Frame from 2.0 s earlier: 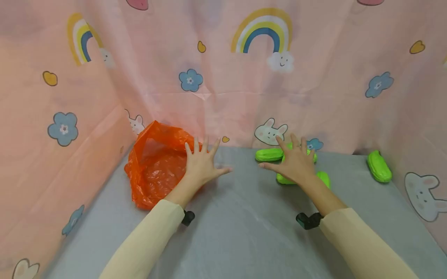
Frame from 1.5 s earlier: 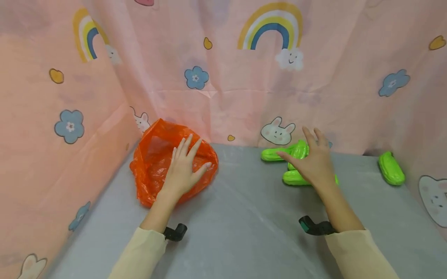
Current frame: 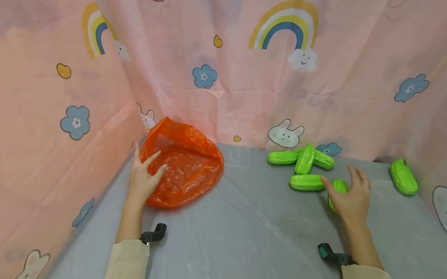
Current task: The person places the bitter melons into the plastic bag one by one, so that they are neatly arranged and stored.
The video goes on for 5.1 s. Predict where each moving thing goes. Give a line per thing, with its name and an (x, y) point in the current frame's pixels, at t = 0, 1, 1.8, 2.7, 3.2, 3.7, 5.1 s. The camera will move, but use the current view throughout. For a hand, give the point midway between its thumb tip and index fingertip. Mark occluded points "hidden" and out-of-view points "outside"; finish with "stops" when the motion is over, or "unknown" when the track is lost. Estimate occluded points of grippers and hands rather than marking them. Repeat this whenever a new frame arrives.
green bitter melon: (338, 195) (338, 192) (332, 185) (312, 182) (298, 174) (270, 165) (216, 151)
left hand: (170, 159) (159, 157) (157, 157) (166, 155) stops
right hand: (342, 171) (344, 179) (338, 173) (314, 169) (304, 161) (275, 154) (219, 146)

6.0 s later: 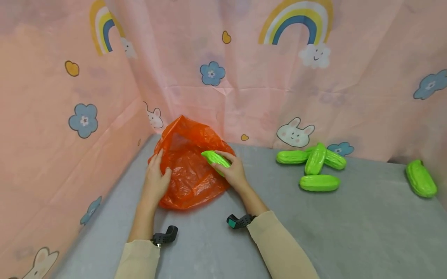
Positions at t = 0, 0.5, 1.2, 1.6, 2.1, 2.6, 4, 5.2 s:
green bitter melon: (217, 161) (215, 165) (215, 166) (215, 166) (214, 172) stops
right hand: (220, 157) (218, 163) (218, 163) (219, 162) (223, 158) (240, 149) (343, 164) (334, 173)

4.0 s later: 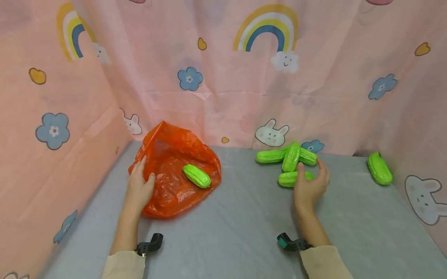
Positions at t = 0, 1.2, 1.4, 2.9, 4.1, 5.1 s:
green bitter melon: (295, 179) (296, 180) (297, 180) (293, 176) (264, 169) (239, 163)
right hand: (314, 160) (308, 169) (310, 170) (302, 166) (269, 160) (241, 156)

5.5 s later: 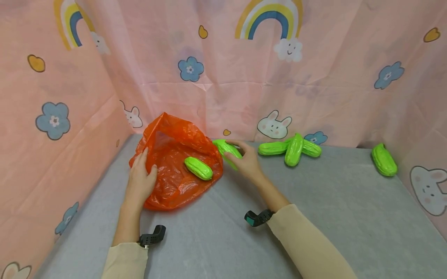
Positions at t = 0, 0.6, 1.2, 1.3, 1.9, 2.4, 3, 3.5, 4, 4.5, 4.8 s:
green bitter melon: (228, 153) (216, 153) (209, 153) (208, 153) (205, 152) (205, 157) (206, 159) (206, 161) (211, 162) stops
right hand: (231, 147) (218, 148) (213, 146) (212, 146) (210, 145) (209, 150) (210, 153) (208, 156) (215, 150) (232, 145) (245, 142)

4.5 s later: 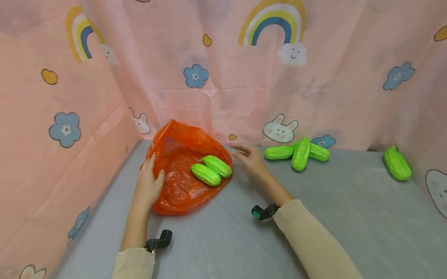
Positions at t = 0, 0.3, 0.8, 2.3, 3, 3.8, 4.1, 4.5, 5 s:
right hand: (237, 149) (250, 147) (270, 143) (305, 142) (311, 144) (306, 147) stops

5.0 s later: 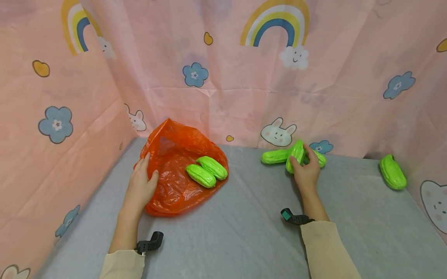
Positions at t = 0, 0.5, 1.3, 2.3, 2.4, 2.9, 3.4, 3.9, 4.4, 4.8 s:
green bitter melon: (295, 156) (293, 153) (281, 151) (257, 159) (255, 160) (247, 162) (230, 163) (210, 165) (191, 168) (193, 171)
right hand: (303, 150) (301, 147) (293, 143) (263, 149) (262, 149) (252, 151) (232, 152) (212, 156) (193, 158) (194, 162)

